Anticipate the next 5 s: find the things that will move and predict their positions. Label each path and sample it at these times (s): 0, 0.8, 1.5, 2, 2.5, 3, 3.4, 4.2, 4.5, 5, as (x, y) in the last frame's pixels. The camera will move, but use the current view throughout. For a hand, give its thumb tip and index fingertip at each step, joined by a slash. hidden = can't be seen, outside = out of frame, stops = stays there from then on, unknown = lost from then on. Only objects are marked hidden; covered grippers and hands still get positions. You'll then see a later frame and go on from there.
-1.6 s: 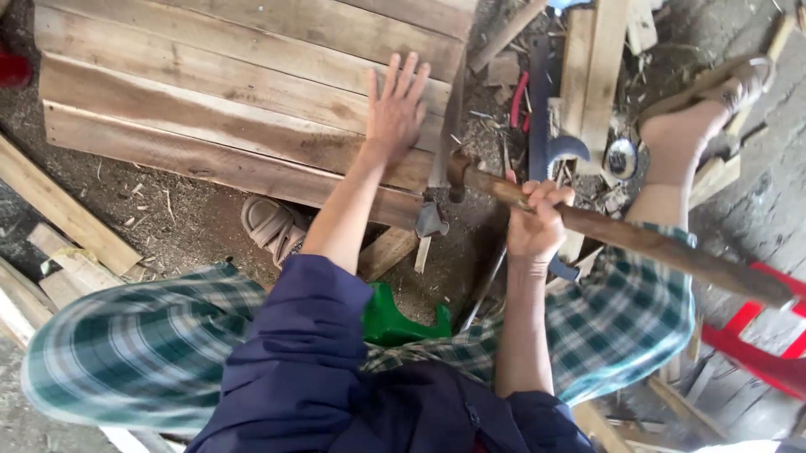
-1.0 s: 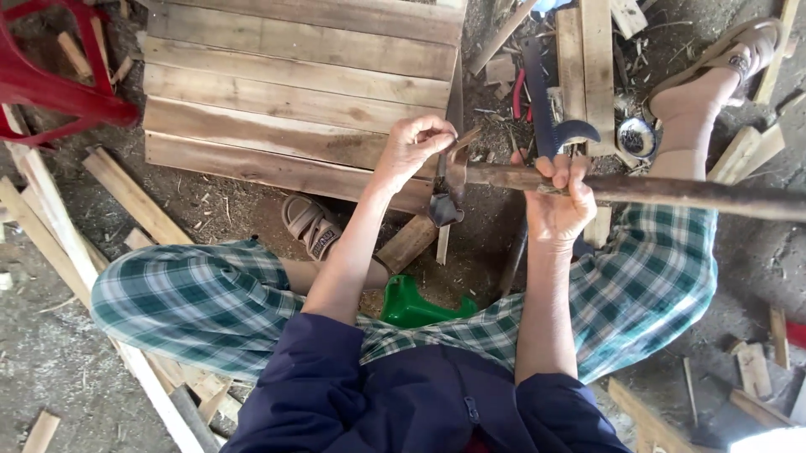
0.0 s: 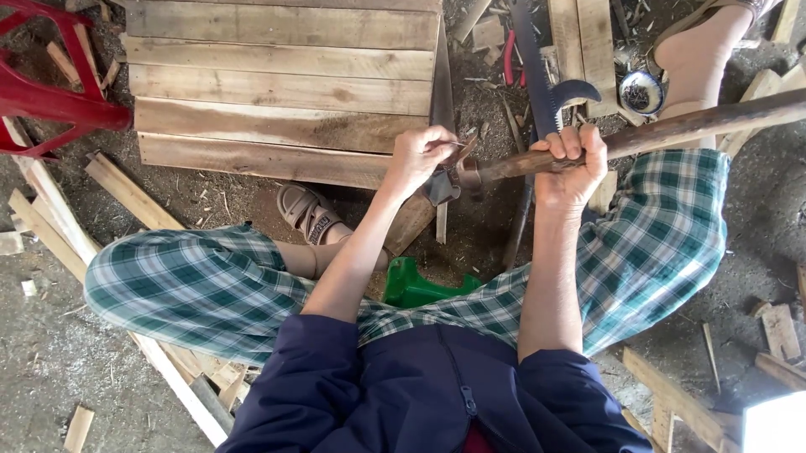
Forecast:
claw hammer with wooden handle: (611, 145) (603, 140) (570, 136) (547, 163) (493, 142) stops
small metal nail: (457, 143) hidden hidden hidden hidden hidden hidden (425, 109) (425, 112) (419, 100)
left hand: (453, 151)/(455, 140) (453, 169)/(457, 158) (385, 136)/(387, 131) (399, 121)/(400, 120) (398, 127)/(404, 114) (399, 127)/(402, 117) (405, 127)/(405, 121) (421, 97)/(419, 95) stops
right hand: (597, 134)/(588, 152) (570, 135)/(572, 148) (525, 132)/(532, 141) (537, 136)/(535, 132) (526, 147)/(504, 133) (430, 101)/(438, 107) (435, 106)/(441, 113) (430, 111)/(434, 121) (433, 113)/(434, 121) (477, 129)/(493, 118)

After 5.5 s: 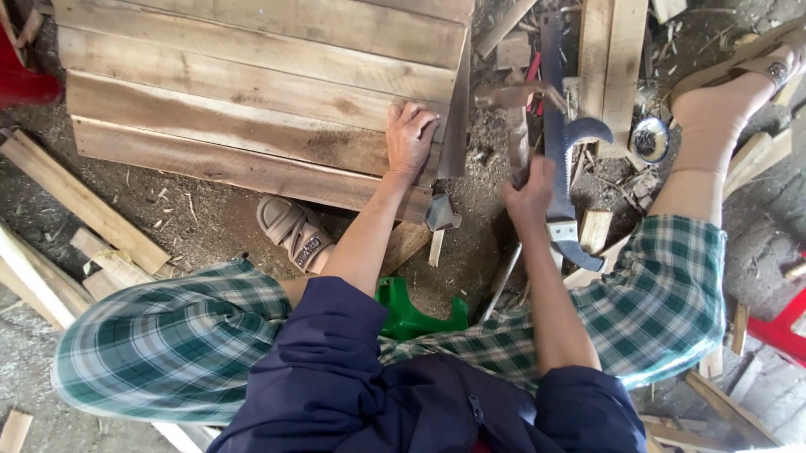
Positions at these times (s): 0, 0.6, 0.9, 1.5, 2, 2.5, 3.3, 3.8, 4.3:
claw hammer with wooden handle: (523, 164) (502, 169) (506, 167) (506, 172) (501, 178) (500, 177) (504, 178) (493, 170) (501, 164)
left hand: (440, 122)/(437, 120) (440, 124)/(437, 122) (442, 124)/(438, 122) (442, 122)/(438, 122) (439, 123)/(434, 122) (444, 124)/(435, 125) (427, 122)/(426, 83) stops
right hand: (501, 185)/(517, 169) (490, 174)/(504, 162) (495, 169)/(508, 159) (497, 177)/(506, 162) (490, 181)/(499, 171) (493, 180)/(502, 164) (489, 181)/(507, 150) (485, 164)/(494, 147) (486, 166)/(490, 155)

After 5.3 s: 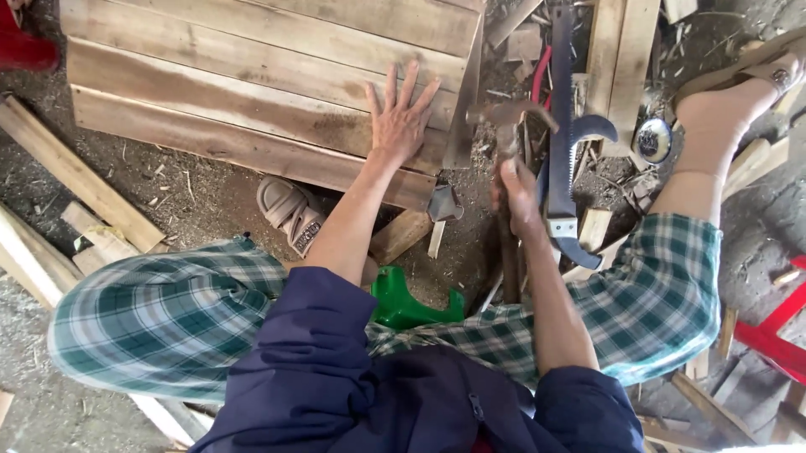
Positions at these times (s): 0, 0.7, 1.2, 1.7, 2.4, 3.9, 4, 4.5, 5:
claw hammer with wooden handle: (509, 189) (459, 233) (429, 217) (468, 234) (503, 203) (499, 150) (503, 155) (489, 159) (507, 155)
left hand: (432, 109)/(438, 77) (434, 110)/(444, 78) (438, 111)/(442, 76) (450, 113)/(449, 101) (447, 114)/(441, 113) (446, 116)/(441, 106) (441, 118)/(443, 93) (447, 116)/(442, 109) (445, 115)/(441, 98)
right hand: (505, 163)/(495, 167) (509, 159)/(485, 173) (479, 144)/(458, 155) (513, 163)/(490, 174) (513, 133)/(499, 153) (482, 144)/(492, 122) (490, 145)/(499, 129) (481, 155)/(483, 158) (491, 144)/(494, 144)

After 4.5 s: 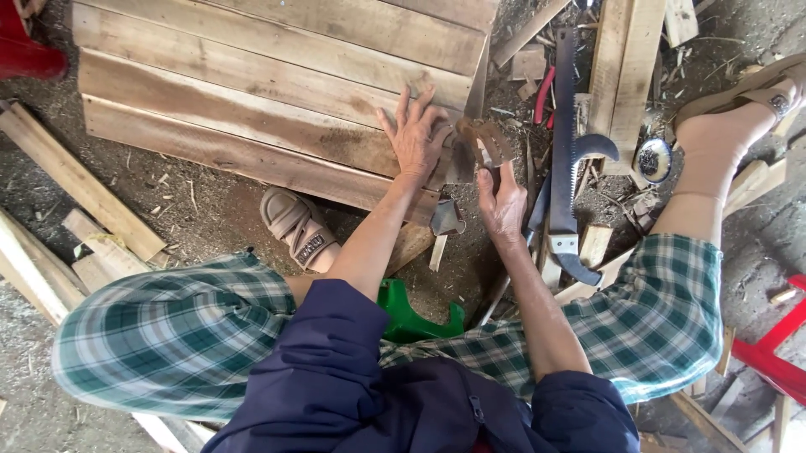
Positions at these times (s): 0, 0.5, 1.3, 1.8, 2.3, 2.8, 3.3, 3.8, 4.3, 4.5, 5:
claw hammer with wooden handle: (492, 174) (510, 170) (483, 179) (494, 139) (511, 220) (487, 206) (507, 179) (588, 135) (582, 103) (580, 107) (526, 200)
left hand: (450, 130)/(446, 123) (448, 129)/(445, 113) (433, 121)/(444, 92) (432, 124)/(446, 96) (452, 127)/(443, 95) (426, 117)/(434, 84) (427, 117)/(437, 86) (430, 121)/(437, 89) (434, 120)/(440, 89) (436, 119)/(442, 88) (446, 124)/(460, 92)
right hand: (484, 169)/(486, 173) (495, 159)/(497, 159) (474, 180)/(484, 164) (484, 148)/(502, 121) (508, 179)/(511, 174) (522, 148)/(496, 163) (490, 161)/(502, 168) (523, 163)/(509, 163) (506, 141)/(502, 143) (509, 143)/(502, 145) (497, 161)/(509, 147)

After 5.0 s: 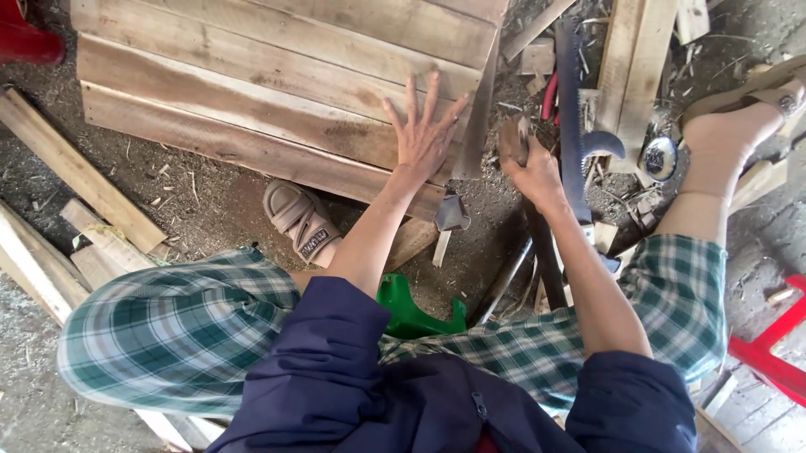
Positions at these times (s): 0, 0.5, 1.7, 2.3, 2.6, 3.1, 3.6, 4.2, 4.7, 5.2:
claw hammer with wooden handle: (531, 201) (528, 221) (525, 156) (554, 185) (537, 181) (515, 176) (510, 180) (495, 165) (504, 154) (512, 138)
left hand: (453, 122)/(468, 90) (451, 128)/(449, 89) (426, 121)/(434, 88) (463, 124)/(468, 125) (469, 126)/(467, 121) (461, 121)/(459, 118) (434, 108)/(438, 75) (429, 113)/(434, 81) stops
right hand: (504, 161)/(516, 147) (502, 195)/(511, 183) (522, 160)/(528, 148) (551, 176)/(549, 169) (529, 176)/(528, 173) (505, 179)/(509, 174) (504, 184)/(511, 170) (492, 159)/(501, 132) (498, 165)/(503, 157) (501, 148)/(507, 146)

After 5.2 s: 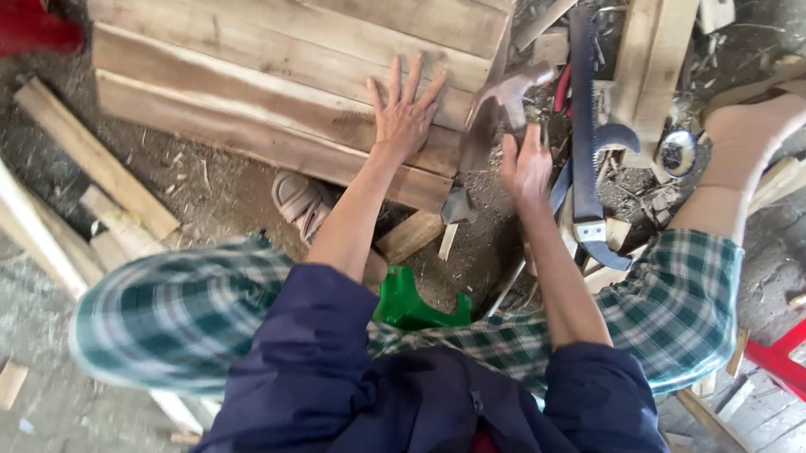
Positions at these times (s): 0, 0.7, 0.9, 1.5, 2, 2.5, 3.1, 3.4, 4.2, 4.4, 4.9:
claw hammer with wooden handle: (519, 132) (531, 219) (498, 216) (495, 155) (508, 129) (506, 144) (496, 158) (506, 140) (499, 139) (543, 148) (526, 268)
left hand: (435, 109)/(440, 76) (435, 111)/(440, 78) (436, 111)/(440, 78) (436, 112)/(443, 79) (436, 111)/(444, 77) (437, 108)/(444, 76) (432, 112)/(441, 78) (433, 110)/(442, 78) (433, 110)/(441, 79) (433, 111)/(442, 78) (442, 101)/(472, 92)
right hand: (508, 142)/(515, 141) (547, 153)/(541, 170) (513, 150)/(502, 165) (492, 158)/(502, 143) (501, 136)/(515, 120) (502, 143)/(521, 120) (487, 159)/(504, 140) (497, 143)/(517, 118) (493, 139)/(512, 122) (531, 148)/(542, 134) (540, 203)/(543, 208)

